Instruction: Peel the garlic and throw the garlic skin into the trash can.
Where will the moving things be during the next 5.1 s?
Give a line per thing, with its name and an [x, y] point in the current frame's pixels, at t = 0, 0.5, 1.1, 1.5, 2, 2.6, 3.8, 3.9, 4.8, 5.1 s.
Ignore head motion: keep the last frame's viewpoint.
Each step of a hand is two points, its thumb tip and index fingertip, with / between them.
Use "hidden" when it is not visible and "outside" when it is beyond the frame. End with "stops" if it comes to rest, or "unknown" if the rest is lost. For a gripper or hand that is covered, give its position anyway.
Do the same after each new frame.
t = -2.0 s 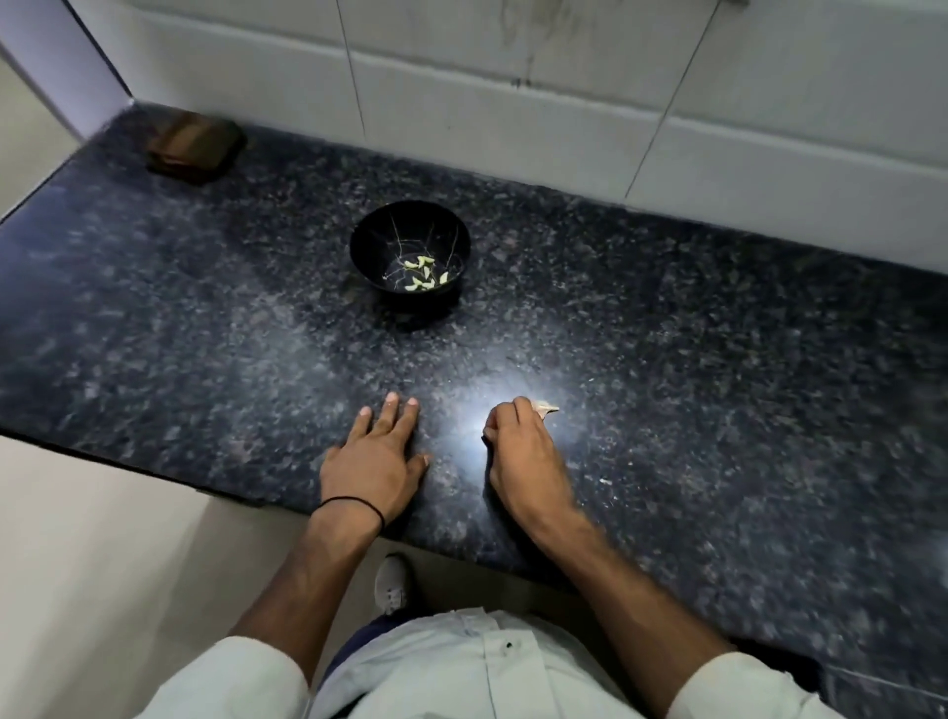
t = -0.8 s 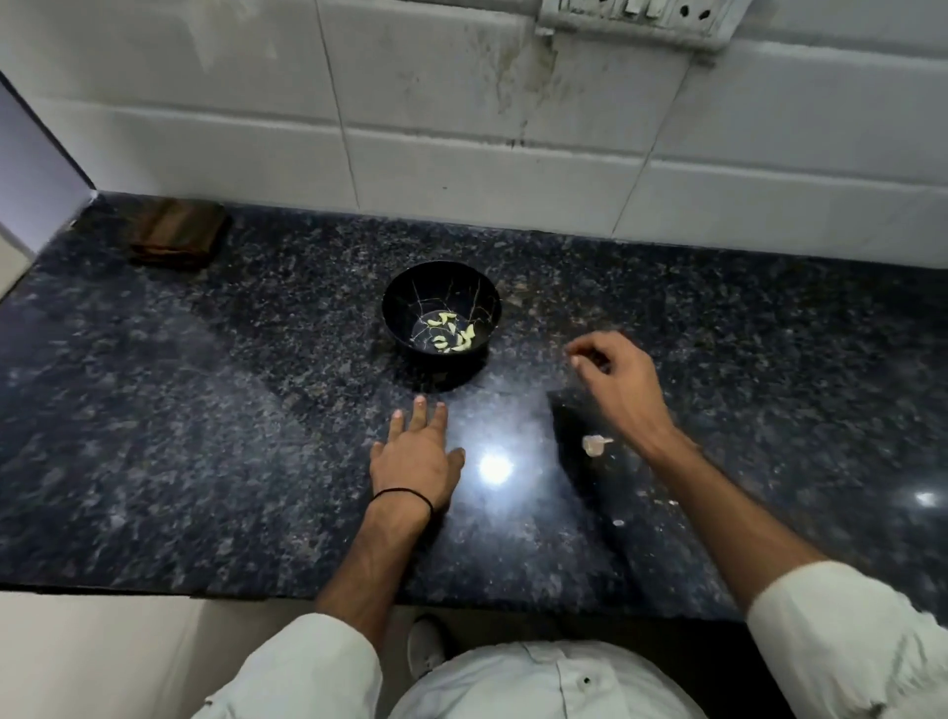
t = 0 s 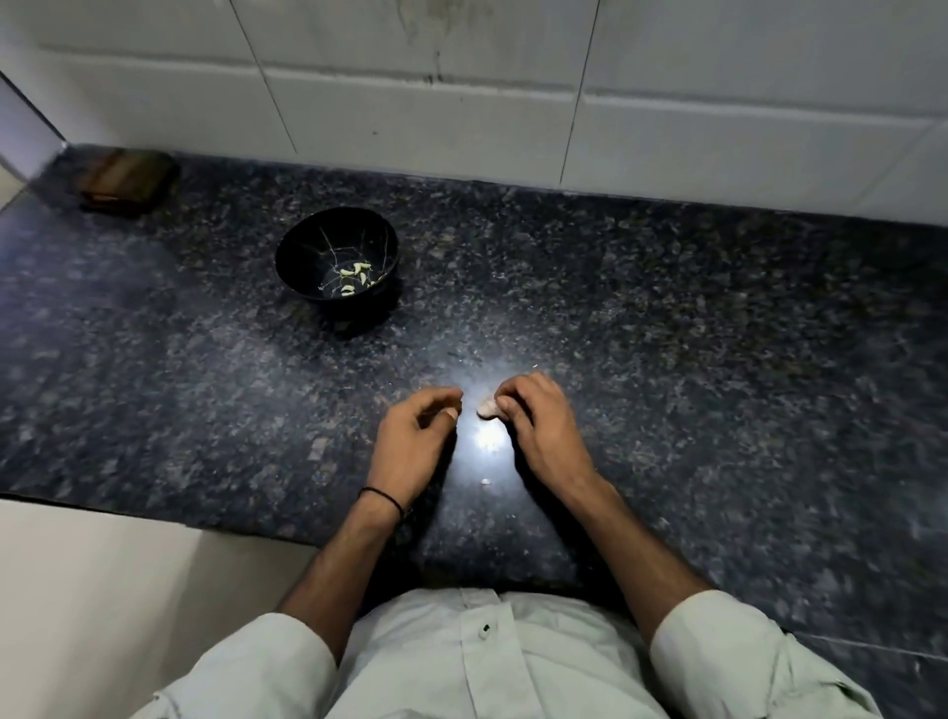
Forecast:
small garlic bulb with stem: [489, 408] [480, 424] [481, 393] [499, 343] [519, 329] [522, 325] [506, 358] [498, 364] [505, 374] [505, 374]
small garlic clove: hidden hidden hidden hidden hidden hidden [552, 351] [548, 362] [529, 420] [533, 422]
left hand: [449, 412]/[462, 395] [452, 424]/[468, 398] [467, 398]/[478, 375] [491, 339]/[500, 328] [505, 332]/[515, 318] [526, 347]/[520, 309] [503, 362]/[502, 344] [496, 373]/[495, 354] [526, 432]/[524, 413] [535, 429]/[529, 418]
right hand: [499, 397]/[499, 408] [479, 432]/[487, 419] [492, 398]/[486, 406] [516, 355]/[501, 357] [541, 329]/[532, 315] [540, 334]/[532, 318] [566, 346]/[547, 353] [561, 359]/[546, 364] [535, 415]/[531, 422] [541, 417]/[533, 424]

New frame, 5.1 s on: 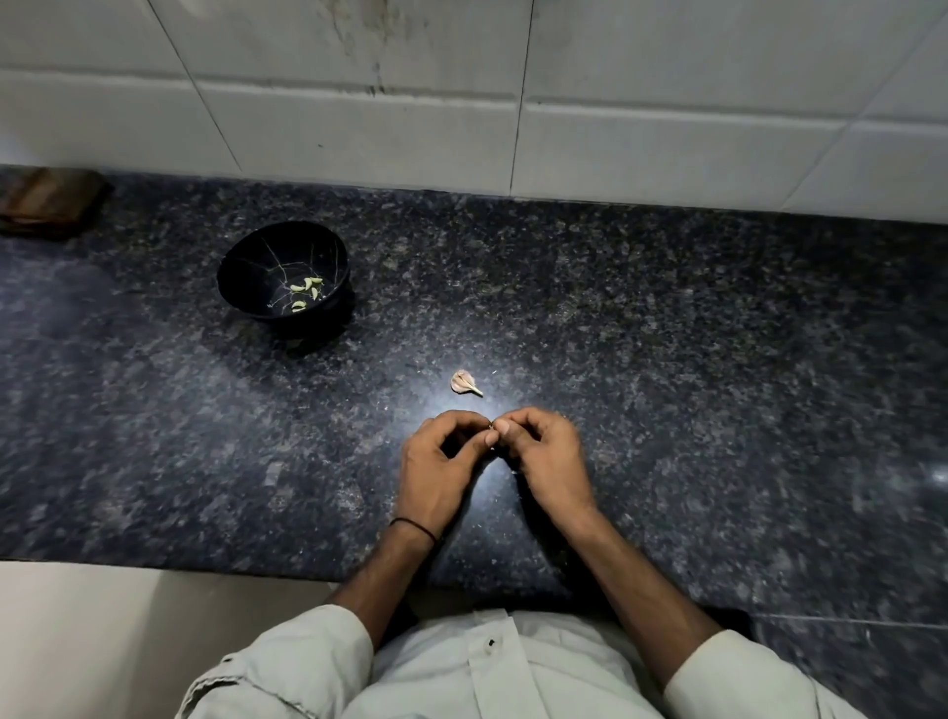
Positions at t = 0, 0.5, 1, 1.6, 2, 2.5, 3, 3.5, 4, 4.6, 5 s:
left hand: [496, 436]/[488, 425] [488, 435]/[488, 433] [488, 438]/[487, 435] [480, 431]/[483, 426] [483, 433]/[484, 429] [479, 439]/[482, 435] [478, 433]/[482, 431] [471, 425]/[481, 420] stops
right hand: [501, 423]/[493, 431] [499, 428]/[490, 434] [497, 429]/[491, 439] [497, 423]/[492, 433] [495, 427]/[489, 435] [492, 434]/[486, 439] [492, 430]/[488, 438] [494, 418]/[504, 447] [488, 425]/[492, 437] [490, 424]/[484, 432] [488, 422]/[485, 433]

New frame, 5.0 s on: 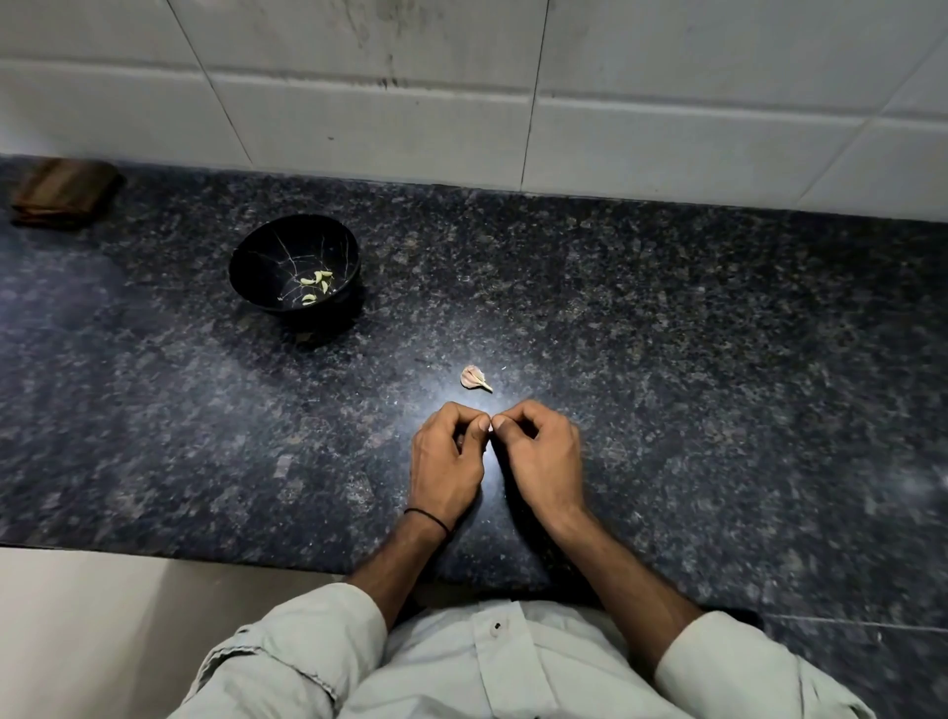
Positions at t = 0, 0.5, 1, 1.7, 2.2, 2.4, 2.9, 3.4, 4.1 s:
small garlic clove: [490, 427] [491, 426] [494, 423] [500, 418] [498, 418] [497, 417] [497, 418] [492, 409] [437, 401]
left hand: [481, 421]/[483, 429] [483, 418]/[480, 433] [480, 415]/[477, 432] [497, 425]/[494, 425] [492, 422]/[493, 428] [492, 419]/[492, 426] [491, 420]/[493, 426] [483, 416]/[489, 426] [434, 405]/[432, 410]
right hand: [498, 418]/[495, 429] [502, 416]/[498, 425] [513, 410]/[508, 415] [511, 413]/[505, 420] [513, 418]/[503, 425] [512, 415]/[506, 426] [513, 411]/[506, 421] [512, 407]/[522, 430] [528, 413]/[510, 407]

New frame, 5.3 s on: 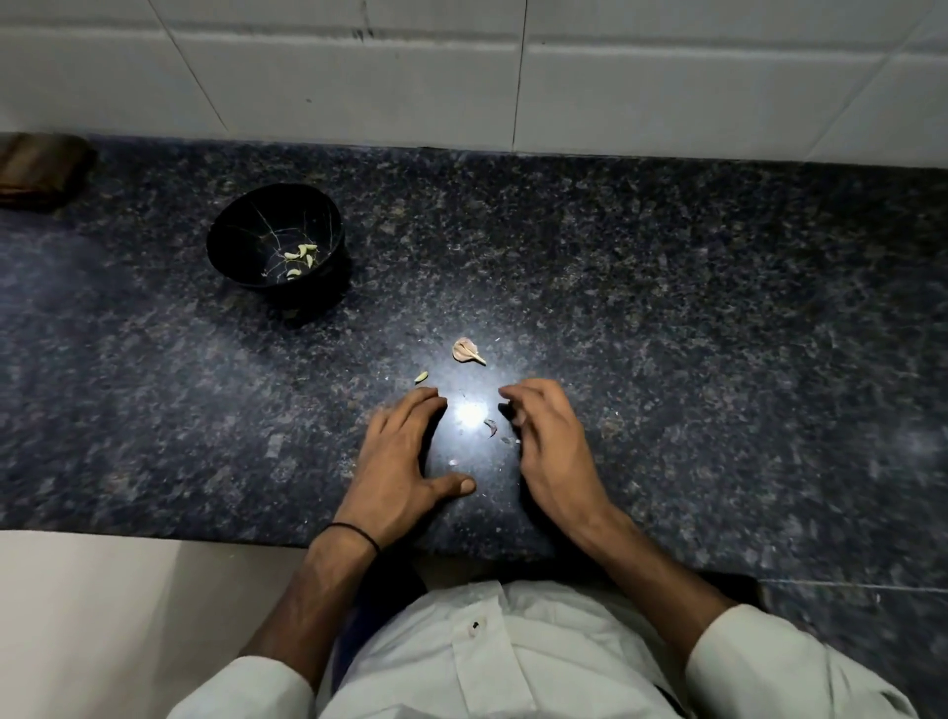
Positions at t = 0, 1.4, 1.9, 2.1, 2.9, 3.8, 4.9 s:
garlic skin scraps: [492, 428] hidden hidden hidden [438, 504] outside hidden
left hand: [474, 482]/[442, 394] [462, 498]/[430, 394] [464, 502]/[433, 395] [464, 498]/[433, 394] [421, 472]/[441, 446] outside outside
right hand: [532, 418]/[507, 395] [525, 466]/[502, 451] [522, 456]/[507, 447] [519, 454]/[508, 448] [523, 482]/[527, 468] outside outside

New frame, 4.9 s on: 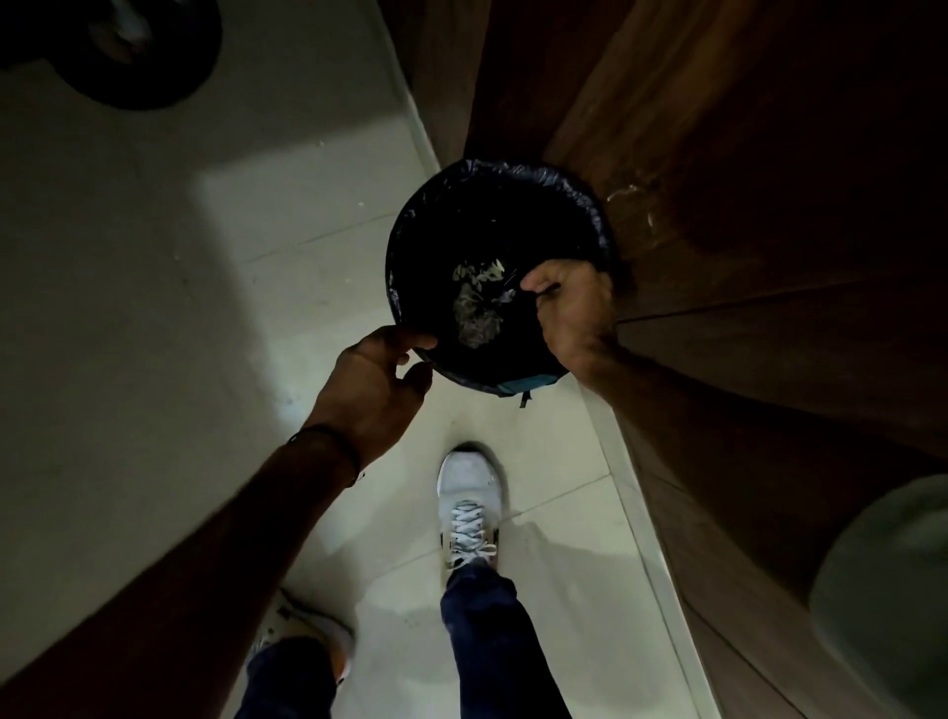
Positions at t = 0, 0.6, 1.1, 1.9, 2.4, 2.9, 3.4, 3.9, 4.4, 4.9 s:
left hand: [421, 367]/[433, 338] outside unknown
right hand: [536, 300]/[511, 294] [135, 307]/[57, 266] unknown

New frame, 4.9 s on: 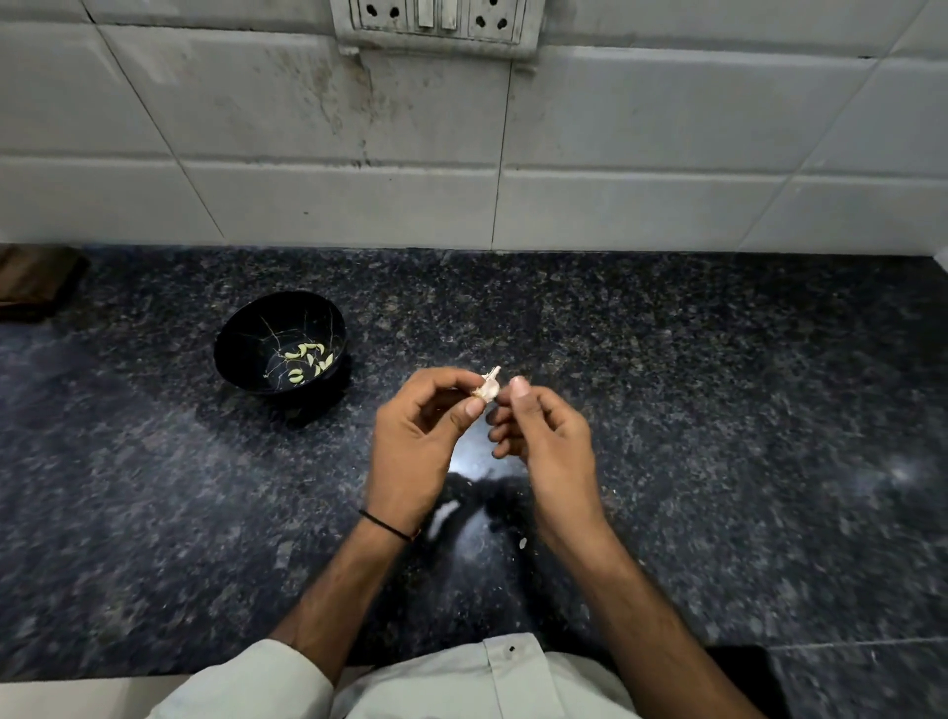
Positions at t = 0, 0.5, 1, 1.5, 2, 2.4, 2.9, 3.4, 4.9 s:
small garlic bulb with stem: [487, 388] [487, 399] [498, 413] [474, 440] [476, 448] [476, 448] [476, 448] [476, 448] hidden
unpeeled garlic clove: hidden hidden hidden [513, 432] [510, 465] [510, 478] [526, 481] [520, 473] [515, 452]
left hand: [480, 403]/[479, 385] [485, 412]/[489, 396] [490, 424]/[496, 409] [470, 446]/[481, 430] [479, 460]/[487, 440] [499, 470]/[507, 471] [519, 487]/[521, 472] [515, 480]/[515, 465] [505, 446]/[514, 456]
right hand: [519, 383]/[497, 401] [500, 409]/[489, 411] [504, 425]/[491, 421] [522, 435]/[517, 440] [508, 474]/[511, 471] [519, 475]/[513, 469] [542, 483]/[533, 489] [534, 473]/[522, 477] [524, 449]/[518, 452]

